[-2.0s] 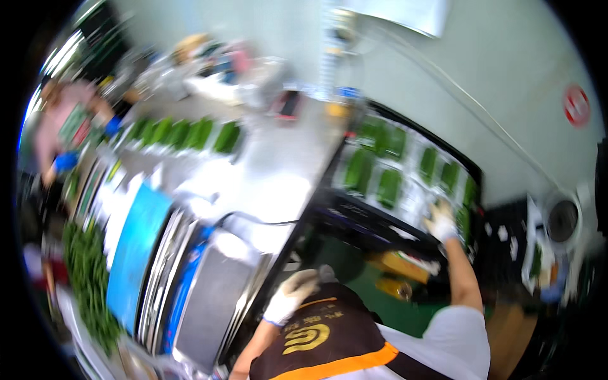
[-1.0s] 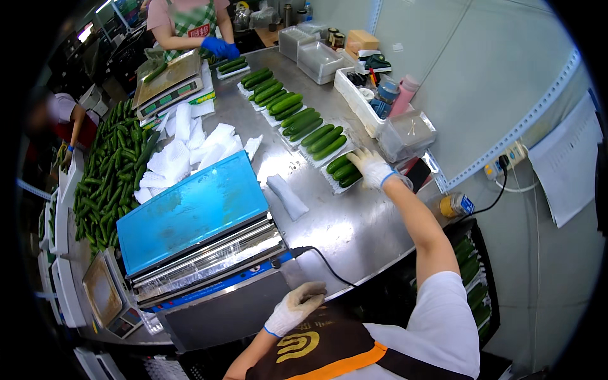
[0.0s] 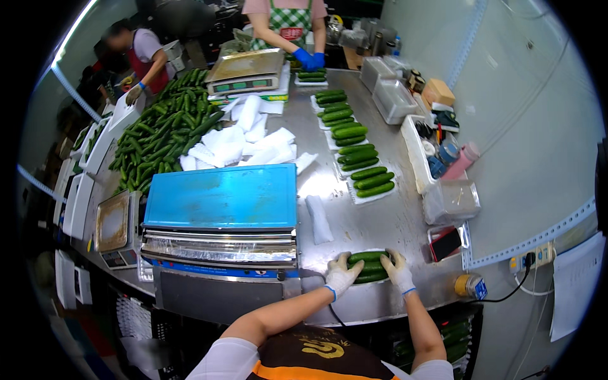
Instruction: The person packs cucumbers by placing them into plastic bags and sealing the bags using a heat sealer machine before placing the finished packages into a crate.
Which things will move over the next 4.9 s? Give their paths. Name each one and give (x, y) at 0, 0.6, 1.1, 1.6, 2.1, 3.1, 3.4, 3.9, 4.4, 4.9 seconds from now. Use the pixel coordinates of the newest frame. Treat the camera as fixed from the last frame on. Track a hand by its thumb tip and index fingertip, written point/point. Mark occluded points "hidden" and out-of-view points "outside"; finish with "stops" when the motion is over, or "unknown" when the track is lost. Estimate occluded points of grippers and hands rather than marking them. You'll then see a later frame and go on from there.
white tray of cucumbers: (368, 267) (307, 212) (206, 199) (200, 202) (213, 200) (214, 200) (196, 205) stops
clear plastic wrap film: hidden hidden hidden hidden hidden hidden hidden (215, 244) (165, 254) (214, 207)
left hand: (362, 262)/(347, 253) (294, 206)/(283, 185) (186, 185)/(190, 178) (185, 205)/(186, 194) (195, 181)/(200, 174) (216, 194)/(223, 183) (203, 186)/(206, 171) (180, 236)/(172, 240) (124, 249)/(128, 262) (185, 195)/(189, 192)
right hand: (383, 258)/(388, 250) (343, 201)/(348, 186) (227, 184)/(245, 171) (213, 207)/(214, 188) (237, 182)/(243, 173) (204, 230)/(201, 224) (296, 223)/(296, 220) (265, 241)/(287, 210) (264, 247)/(261, 261) (234, 196)/(260, 194)

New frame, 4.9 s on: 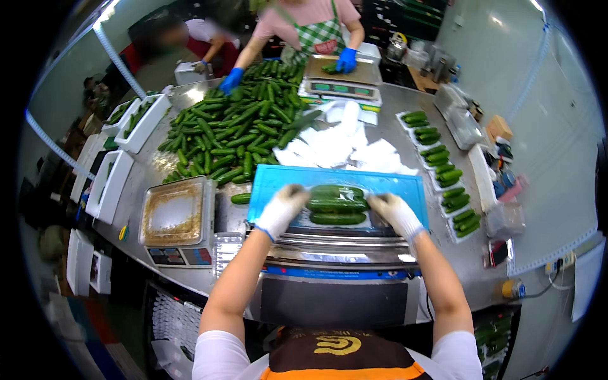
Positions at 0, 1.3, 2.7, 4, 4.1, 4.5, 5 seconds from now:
white tray of cucumbers: (336, 205) (332, 318) (319, 302) (335, 314) (347, 307) (403, 327) (435, 377)
clear plastic wrap film: (337, 208) (333, 304) (319, 293) hidden hidden hidden hidden
left hand: (309, 192)/(301, 189) (306, 293)/(317, 297) (280, 289)/(303, 280) (322, 309)/(327, 296) (336, 306)/(341, 290) (398, 323)/(399, 314) (467, 341)/(464, 344)
right hand: (367, 199)/(378, 199) (365, 299)/(356, 299) (350, 304)/(332, 281) (407, 281)/(389, 270) (408, 293)/(396, 273) (420, 352)/(429, 336) outside/(440, 367)

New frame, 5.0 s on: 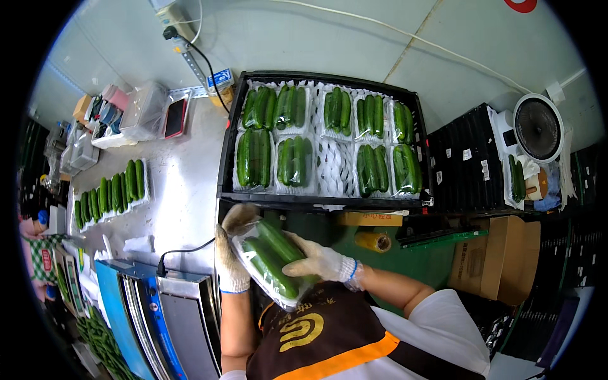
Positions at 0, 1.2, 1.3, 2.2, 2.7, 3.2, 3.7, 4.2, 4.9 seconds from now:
white tray of cucumbers: (274, 261) (330, 171) (332, 169) (336, 171) (340, 172) (345, 165) (316, 225) (347, 158) (338, 168)
left hand: (213, 228)/(239, 206) (304, 180)/(305, 154) (305, 179)/(306, 153) (328, 171)/(316, 145) (341, 149)/(330, 131) (345, 163)/(319, 134) (335, 209)/(346, 210) (300, 145)/(302, 136) (350, 171)/(331, 143)
right hand: (285, 270)/(277, 230) (328, 179)/(355, 154) (330, 178)/(358, 156) (366, 162)/(372, 152) (365, 177)/(364, 178) (366, 179)/(366, 174) (345, 250)/(322, 175) (357, 158)/(348, 158) (371, 171)/(370, 154)

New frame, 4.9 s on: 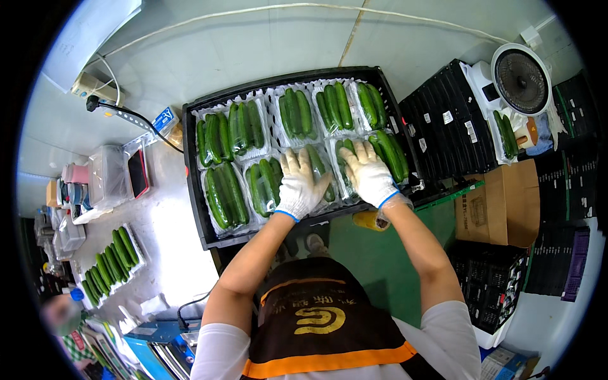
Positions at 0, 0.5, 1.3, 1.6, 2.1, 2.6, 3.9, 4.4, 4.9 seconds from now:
left hand: (328, 174)/(299, 150) (332, 188)/(304, 155) (334, 187)/(322, 152) (337, 191)/(325, 157) (278, 150)/(262, 122) (224, 151)/(209, 132) (292, 260)/(270, 248) (292, 328)/(277, 328) (301, 367)/(291, 367)
right hand: (350, 167)/(345, 149) (345, 172)/(341, 154) (340, 172)/(338, 151) (340, 175)/(338, 157) (301, 137)/(308, 111) (298, 123)/(305, 96) (322, 168)/(308, 146) (275, 152)/(263, 132) (239, 300)/(219, 300)

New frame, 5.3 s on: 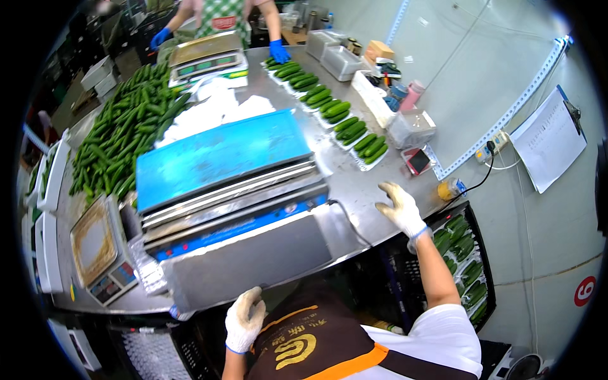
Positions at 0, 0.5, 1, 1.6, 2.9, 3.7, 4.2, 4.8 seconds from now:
white tray of cucumbers: (371, 148) (364, 158) (365, 187) (375, 180) (208, 162) stops
green cucumber: hidden hidden hidden hidden (211, 160) (213, 162) (199, 131) (218, 124)
left hand: (260, 304)/(258, 292) (354, 229)/(354, 216) (358, 198)/(331, 188) (371, 175)/(345, 167) (201, 152)/(193, 180) (179, 154)/(178, 147) (184, 147)/(178, 129) (191, 136)/(192, 132)
right hand: (379, 206)/(381, 185) (374, 166)/(361, 146) (373, 188)/(374, 168) (384, 171)/(384, 166) (230, 136)/(234, 135) (251, 127)/(252, 122) (229, 128)/(232, 114) (231, 129)/(231, 123)

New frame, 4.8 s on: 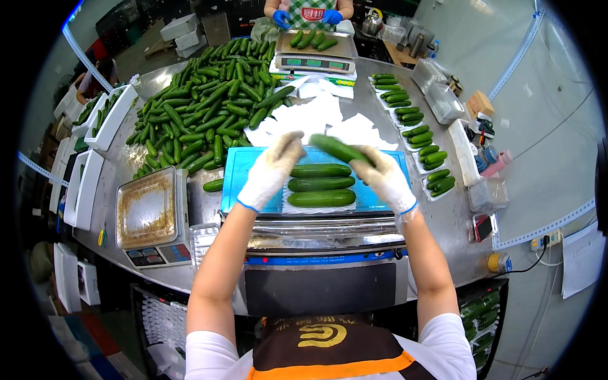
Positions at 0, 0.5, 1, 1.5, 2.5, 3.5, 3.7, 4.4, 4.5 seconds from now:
green cucumber: (341, 150) (365, 149) (315, 170) stops
green cucumber: (320, 171) (296, 139) (251, 150) (307, 152) (320, 185) stops
clear plastic wrap film: hidden hidden hidden hidden hidden (322, 236) (322, 234) (313, 213) (313, 207)
left hand: (308, 153)/(306, 145) (292, 144)/(288, 144) (241, 145)/(257, 149) (297, 157)/(294, 145) (301, 169)/(294, 155) (243, 219)/(233, 222) (250, 225)/(234, 228) (243, 190)/(242, 189) (249, 185)/(248, 181)
right hand: (355, 162)/(352, 151) (374, 154)/(367, 157) (331, 169)/(328, 155) (320, 175)/(318, 162) (339, 167)/(342, 158) (405, 210)/(412, 194) (399, 223)/(408, 204) (379, 195)/(379, 182) (374, 187)/(374, 176)

